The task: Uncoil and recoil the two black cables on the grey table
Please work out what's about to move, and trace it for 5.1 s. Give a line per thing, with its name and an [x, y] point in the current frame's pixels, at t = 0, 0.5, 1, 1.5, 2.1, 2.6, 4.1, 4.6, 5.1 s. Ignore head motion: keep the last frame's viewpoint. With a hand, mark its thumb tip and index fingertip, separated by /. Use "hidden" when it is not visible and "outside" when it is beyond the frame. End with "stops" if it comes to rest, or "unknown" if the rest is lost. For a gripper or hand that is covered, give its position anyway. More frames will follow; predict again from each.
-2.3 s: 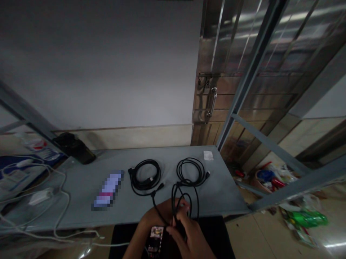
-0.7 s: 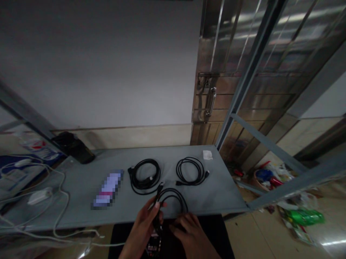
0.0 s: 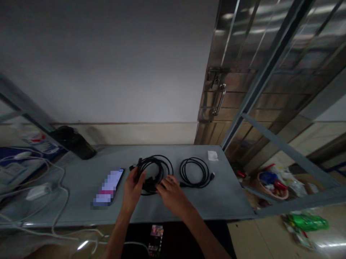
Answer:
black cable: [195, 173] [195, 173] [199, 179] [203, 177] [203, 179] [187, 188] [196, 200] stops
left hand: [146, 171]/[143, 167] [152, 190]/[153, 178] [155, 187]/[154, 174] [155, 187]/[155, 175] [156, 187]/[155, 174] [175, 213]/[175, 197] [105, 203]/[108, 200] [111, 209]/[111, 209] [155, 203]/[156, 198]
right hand: [156, 193]/[155, 189] [170, 189]/[167, 178] [195, 194]/[196, 191] [196, 191]/[199, 192] [196, 195]/[198, 196] [186, 209]/[183, 194] unknown

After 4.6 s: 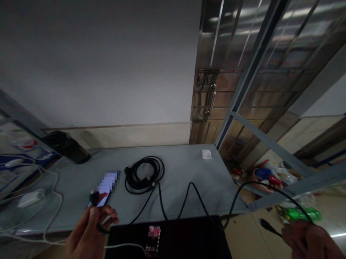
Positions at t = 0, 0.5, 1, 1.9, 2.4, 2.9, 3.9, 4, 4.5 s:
black cable: [190, 196] [189, 197] [173, 194] [147, 170] hidden hidden hidden hidden hidden
coiled black cable bundle: [145, 174] [145, 174] [145, 174] [147, 175] [146, 179] [159, 189] [181, 173] stops
left hand: [102, 210]/[103, 211] [149, 203]/[150, 199] [162, 191]/[163, 196] [138, 175]/[129, 166] [136, 180]/[129, 169] [149, 188]/[143, 173] [172, 172]/[172, 160] stops

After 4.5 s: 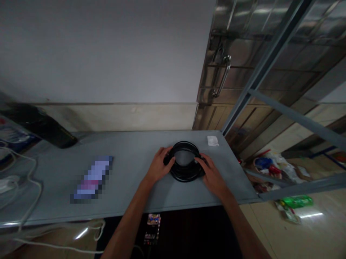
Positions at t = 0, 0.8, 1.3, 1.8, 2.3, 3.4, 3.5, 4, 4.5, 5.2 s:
coiled black cable bundle: [184, 161] [186, 164] [186, 162] [182, 165] [182, 166] [182, 167] [182, 164] [186, 152] [185, 152] [189, 151]
left hand: [174, 157]/[174, 147] [174, 159]/[175, 150] [173, 159]/[177, 146] [171, 162]/[174, 150] [171, 161]/[172, 151] [145, 168]/[146, 162] [146, 167]/[146, 162] [148, 168]/[149, 162] [149, 169]/[149, 164] [149, 170]/[150, 165]
right hand: [208, 175]/[194, 158] [206, 172]/[194, 154] [206, 173]/[194, 154] [207, 176]/[193, 157] [208, 177]/[193, 157] [178, 189]/[180, 171] [178, 182]/[179, 171] [185, 167]/[184, 160] [185, 165]/[186, 159] [187, 163]/[189, 158]

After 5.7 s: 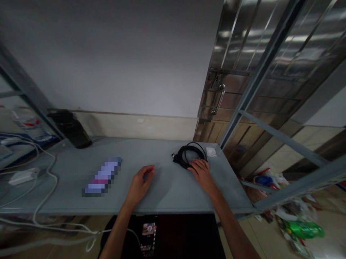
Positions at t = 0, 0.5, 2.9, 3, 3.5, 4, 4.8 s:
black cable: [195, 154] [205, 146] [197, 183] [185, 184] [158, 181] [162, 168] [160, 165]
left hand: [154, 171]/[155, 168] [153, 170]/[154, 167] [148, 168]/[149, 171] [148, 168]/[149, 171] [143, 167]/[145, 169] [154, 172]/[154, 170] [160, 177]/[158, 177]
right hand: [189, 167]/[188, 165] [209, 153]/[204, 157] [273, 207]/[260, 211] [235, 197]/[226, 200] [144, 206]/[147, 197] [155, 186]/[155, 181] [175, 172]/[178, 160]

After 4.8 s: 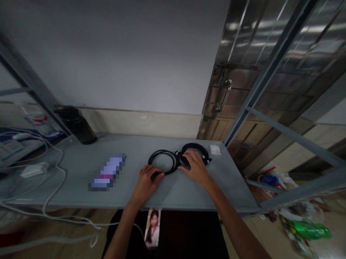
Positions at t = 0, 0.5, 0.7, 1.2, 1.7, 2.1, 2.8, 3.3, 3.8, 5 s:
black cable: hidden hidden hidden hidden [197, 151] [198, 151] [240, 124] [253, 130] [211, 156] [152, 200]
black cable: [163, 162] [157, 158] [157, 158] [156, 160] [155, 161] stops
left hand: [164, 173]/[162, 174] [158, 169]/[158, 169] [160, 171]/[159, 169] [159, 172]/[159, 170] [156, 168]/[152, 172] [156, 168]/[154, 169] [165, 178]/[164, 173] [188, 182]/[188, 173] [156, 184]/[156, 184] [129, 184]/[137, 180]
right hand: [179, 169]/[181, 158] [186, 164]/[190, 163] [189, 161]/[190, 162] [189, 162]/[191, 163] [191, 160]/[191, 162] [196, 157]/[195, 160] [283, 116]/[260, 128] outside/[319, 140] [279, 167]/[256, 167] [175, 240]/[161, 239]

